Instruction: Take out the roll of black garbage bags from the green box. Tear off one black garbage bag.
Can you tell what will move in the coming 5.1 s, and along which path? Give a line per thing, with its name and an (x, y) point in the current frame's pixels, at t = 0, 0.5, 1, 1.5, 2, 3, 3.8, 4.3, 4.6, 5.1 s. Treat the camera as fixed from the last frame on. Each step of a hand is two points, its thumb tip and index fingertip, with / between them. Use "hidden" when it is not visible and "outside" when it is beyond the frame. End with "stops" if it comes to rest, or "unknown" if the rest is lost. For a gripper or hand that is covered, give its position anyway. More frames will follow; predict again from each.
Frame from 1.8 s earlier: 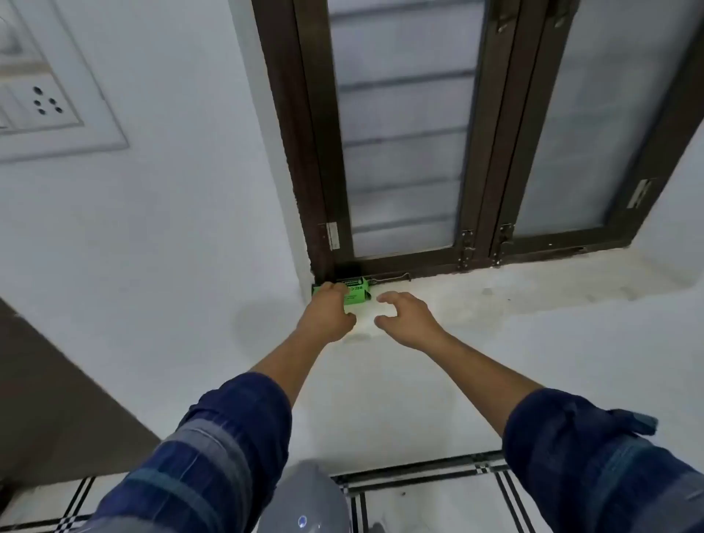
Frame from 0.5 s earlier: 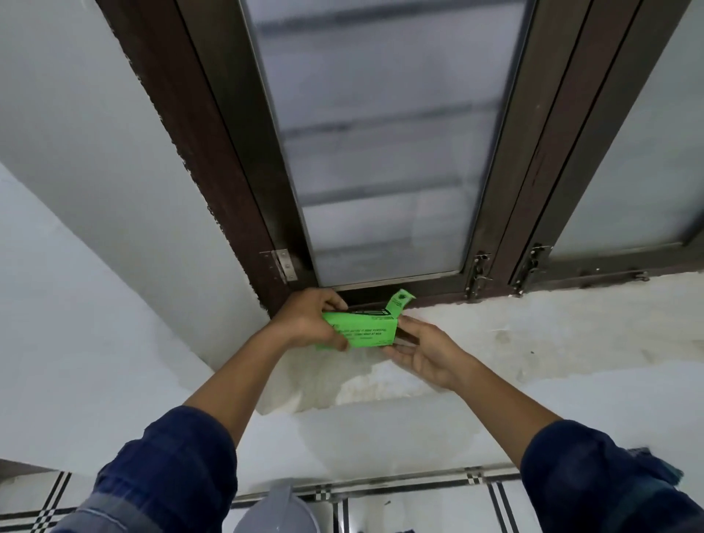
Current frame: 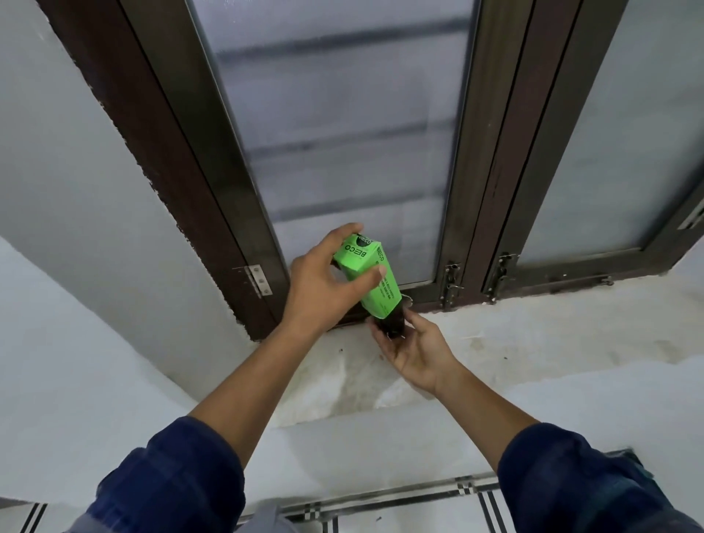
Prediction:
green cardboard box: (370, 275) (348, 333) (343, 339) stops
roll of black garbage bags: (391, 321) (447, 314) (385, 320) (352, 329) (347, 333) (335, 360) (345, 354) (333, 362) (311, 359) (302, 375)
single black garbage bag: hidden hidden hidden hidden (379, 323) (386, 356) (396, 352) (385, 344) (366, 358) (362, 365)
left hand: (378, 270)/(362, 232) (333, 315)/(323, 321) (376, 323)/(376, 315) (354, 317)/(363, 322) (338, 318)/(356, 319) (352, 350)/(353, 349) (352, 344)/(361, 339) (345, 355)/(346, 347) (315, 344)/(328, 344) (312, 363)/(322, 356)
right hand: (398, 306)/(376, 314) (460, 294)/(470, 297) (408, 314)/(395, 328) (372, 326)/(369, 327) (391, 331)/(390, 314) (381, 351)/(408, 335) (411, 332)/(418, 332) (416, 343)/(398, 331) (376, 341)/(368, 332) (393, 352)/(381, 344)

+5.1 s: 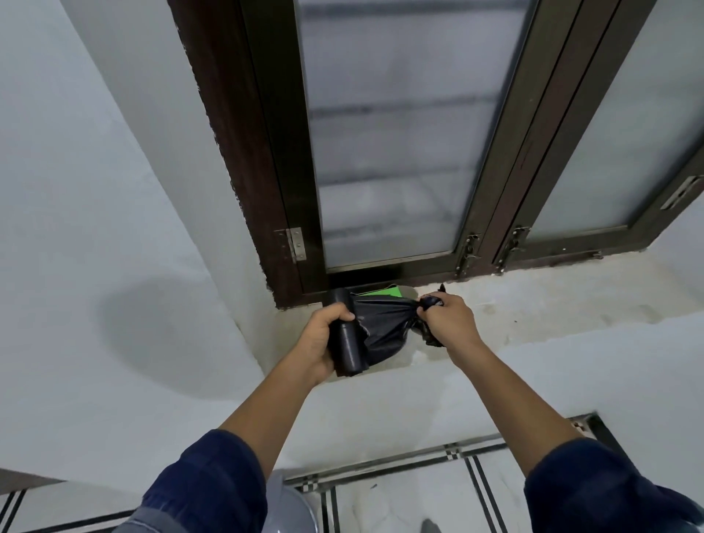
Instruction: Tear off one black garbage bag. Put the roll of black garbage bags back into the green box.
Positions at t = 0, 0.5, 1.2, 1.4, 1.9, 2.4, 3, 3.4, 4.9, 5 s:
roll of black garbage bags: (344, 332) (348, 329) (360, 326) (352, 326) (355, 332) (354, 332) (343, 318) (360, 329) (399, 312) (398, 312)
single black garbage bag: (399, 323) (397, 330) (418, 321) (417, 319) (413, 329) (407, 330) (424, 327) (450, 303) (565, 305) (565, 305)
left hand: (356, 320)/(361, 316) (371, 325)/(368, 319) (383, 318)/(375, 309) (380, 315)/(363, 303) (385, 328)/(364, 305) (385, 330)/(365, 312) (371, 312)/(359, 305) (372, 314)/(376, 315) (407, 290)/(394, 288) (406, 291)/(392, 287)
right hand: (426, 312)/(415, 304) (398, 319)/(411, 324) (402, 315)/(411, 311) (412, 316)/(405, 306) (389, 323)/(394, 300) (398, 318)/(394, 310) (419, 309)/(416, 308) (453, 307)/(459, 280) (406, 320)/(422, 335) (408, 322)/(433, 338)

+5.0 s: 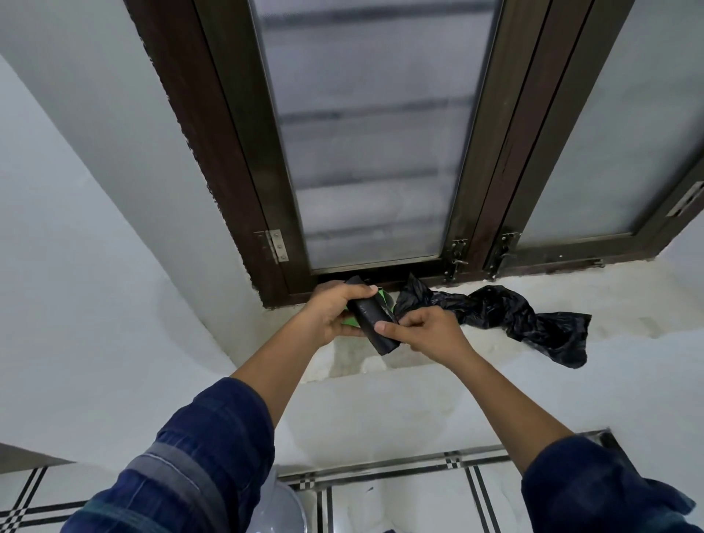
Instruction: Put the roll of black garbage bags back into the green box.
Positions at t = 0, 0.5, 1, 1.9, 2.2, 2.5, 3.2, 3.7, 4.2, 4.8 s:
green cardboard box: (356, 312) (356, 312) (356, 309) (341, 324) (336, 324) (333, 327) (341, 327) stops
roll of black garbage bags: (372, 315) (388, 315) (417, 304) (397, 295) (401, 299) (397, 310) (388, 310) (378, 309) hidden hidden
left hand: (380, 295)/(368, 290) (389, 290)/(373, 282) (363, 325)/(361, 291) (360, 326)/(354, 297) (351, 346)/(353, 302) (340, 349)/(348, 309) (346, 349)/(358, 309) (349, 347)/(356, 306) stops
right hand: (378, 326)/(405, 343) (371, 311)/(376, 307) (410, 300)/(412, 297) (403, 318)/(388, 285) (408, 316)/(388, 285) (414, 323)/(386, 298) (405, 317)/(383, 302) (392, 318)/(384, 296) (397, 288)/(393, 283) (380, 298)/(375, 293)

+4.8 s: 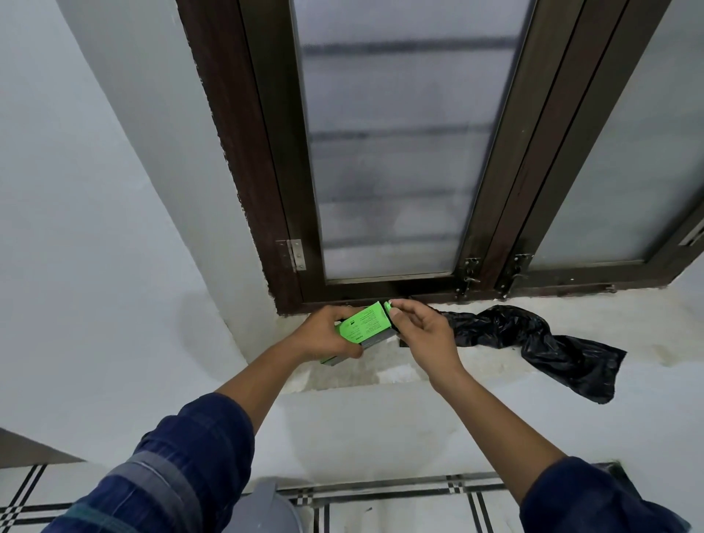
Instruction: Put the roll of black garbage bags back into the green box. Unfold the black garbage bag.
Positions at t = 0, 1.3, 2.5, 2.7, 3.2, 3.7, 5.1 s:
green cardboard box: (357, 332) (358, 336) (346, 339) (348, 338) (304, 349) (303, 329) (305, 335)
single black garbage bag: (526, 333) (526, 333) (526, 333) (526, 333) (526, 333) (526, 333) (521, 360)
left hand: (362, 353)/(371, 318) (359, 356)/(371, 318) (350, 336)/(350, 337) (340, 324)/(341, 324) (307, 334)/(317, 327) (293, 328)/(303, 312) (471, 337)/(455, 320)
right hand: (394, 310)/(390, 305) (391, 314)/(391, 318) (364, 332)/(373, 303) (365, 319)/(369, 326) (328, 342)/(329, 346) (331, 331)/(332, 324) (510, 349)/(503, 351)

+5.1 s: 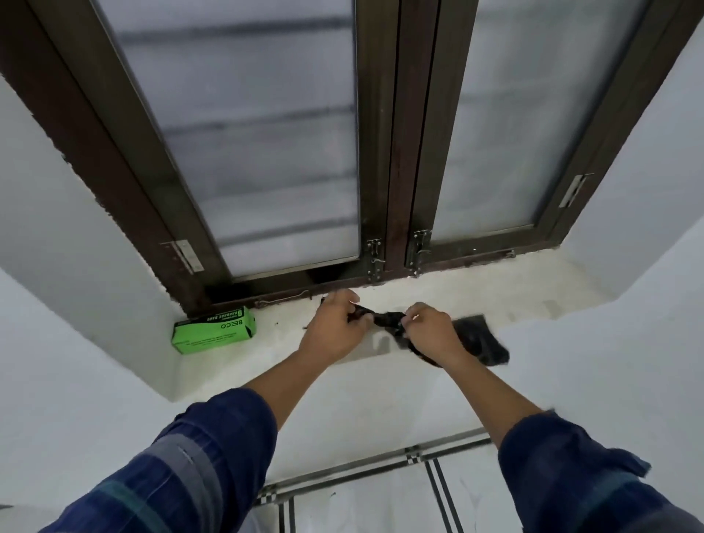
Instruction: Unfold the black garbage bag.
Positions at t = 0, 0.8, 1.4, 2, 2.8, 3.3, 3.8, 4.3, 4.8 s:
single black garbage bag: (424, 332) (232, 461) outside outside outside outside outside outside outside
left hand: (371, 316)/(358, 302) (209, 497)/(214, 457) outside outside outside outside unknown
right hand: (411, 323)/(405, 326) (237, 506)/(228, 490) outside outside outside outside outside outside outside

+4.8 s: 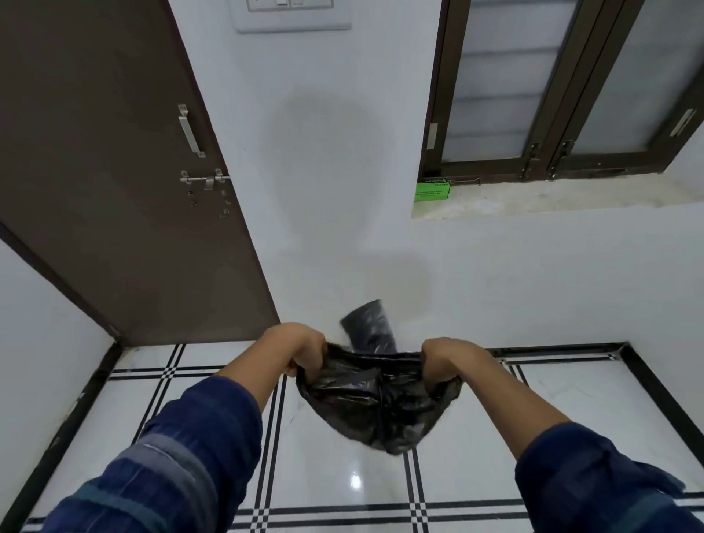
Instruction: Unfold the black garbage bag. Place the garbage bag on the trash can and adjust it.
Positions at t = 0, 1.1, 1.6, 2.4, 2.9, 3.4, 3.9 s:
single black garbage bag: (377, 390) (361, 359) (361, 389) (371, 346) (383, 361) (393, 352) (384, 358)
left hand: (308, 372)/(314, 359) (307, 320)/(304, 304) (307, 356)/(311, 332) (311, 304)/(315, 299) (298, 351)/(314, 348) (352, 340)/(343, 338) (338, 352)/(341, 358)
right hand: (428, 379)/(427, 367) (429, 339)/(429, 320) (431, 377)/(432, 374) (447, 361)/(440, 346) (456, 358)/(446, 348) (443, 344)/(456, 364) (444, 364)/(433, 343)

